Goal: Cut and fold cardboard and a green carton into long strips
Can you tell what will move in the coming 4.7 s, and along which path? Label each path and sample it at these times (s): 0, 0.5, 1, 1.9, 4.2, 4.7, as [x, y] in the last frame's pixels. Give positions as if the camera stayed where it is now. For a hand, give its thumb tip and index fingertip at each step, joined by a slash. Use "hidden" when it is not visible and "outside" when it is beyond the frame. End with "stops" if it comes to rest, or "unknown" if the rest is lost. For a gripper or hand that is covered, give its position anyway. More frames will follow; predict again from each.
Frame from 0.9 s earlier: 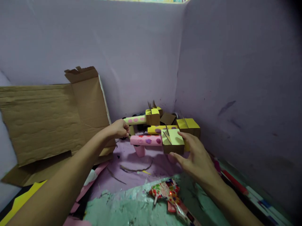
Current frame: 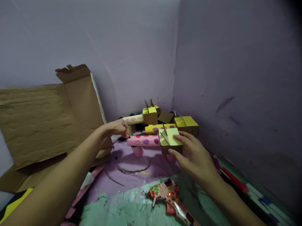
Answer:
right hand: [173, 148]/[174, 136] [173, 148]/[174, 136] [172, 148]/[174, 136] [171, 149]/[174, 136] [171, 150]/[174, 127] [172, 149]/[176, 128]

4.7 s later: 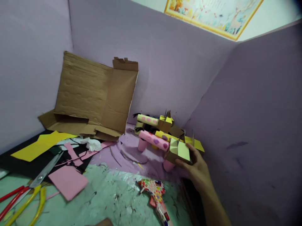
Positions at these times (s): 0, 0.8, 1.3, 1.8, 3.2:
black yarn bundle: [138, 130] [116, 128] [104, 149] [86, 182] [90, 178]
pink tube animal with cardboard head: [164, 146] [156, 152] [148, 174] [136, 207] [135, 208]
right hand: [177, 157]/[186, 144] [176, 164]/[179, 144] unknown

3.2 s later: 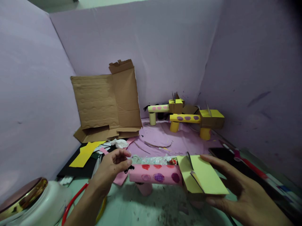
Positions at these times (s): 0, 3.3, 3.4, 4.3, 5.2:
black yarn bundle: [129, 168] [153, 117] [151, 121] [148, 126] [145, 125]
pink tube animal with cardboard head: [174, 176] [190, 135] [189, 137] [175, 130] [171, 129]
scissors with red and yellow handles: [90, 185] hidden hidden [102, 169] [116, 174]
right hand: [204, 194]/[201, 157] [213, 143]/[210, 132] [210, 144]/[208, 133] [193, 136]/[198, 117] [151, 144]/[153, 147]

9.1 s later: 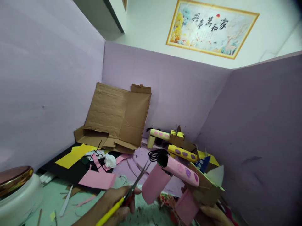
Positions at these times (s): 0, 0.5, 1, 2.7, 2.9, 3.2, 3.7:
black yarn bundle: [156, 155] [151, 155] [150, 159] [138, 166] stops
pink tube animal with cardboard head: [191, 178] [187, 178] [187, 179] [185, 181] stops
scissors with red and yellow handles: [128, 195] [125, 191] [123, 193] hidden hidden [116, 190] [116, 190]
left hand: [128, 210]/[139, 191] [123, 207]/[134, 191] [124, 202]/[133, 196] unknown
right hand: [201, 204]/[193, 183] [200, 206]/[188, 185] [198, 206]/[185, 184] [197, 207]/[187, 188] [198, 206]/[186, 183] [198, 207]/[185, 183] [198, 207]/[188, 184]

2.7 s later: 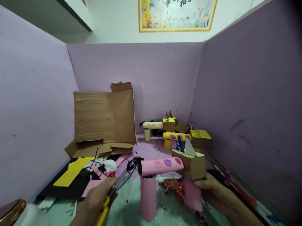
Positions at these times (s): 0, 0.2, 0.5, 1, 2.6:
black yarn bundle: [134, 164] [134, 164] [134, 166] [133, 165] [144, 134]
pink tube animal with cardboard head: [175, 165] [175, 165] [175, 165] [175, 165] [167, 140]
scissors with red and yellow handles: hidden hidden [116, 194] [116, 194] [117, 183]
right hand: [195, 183]/[184, 169] [195, 183]/[182, 165] [195, 184]/[182, 166] [195, 184]/[184, 166] [174, 152]/[179, 146]

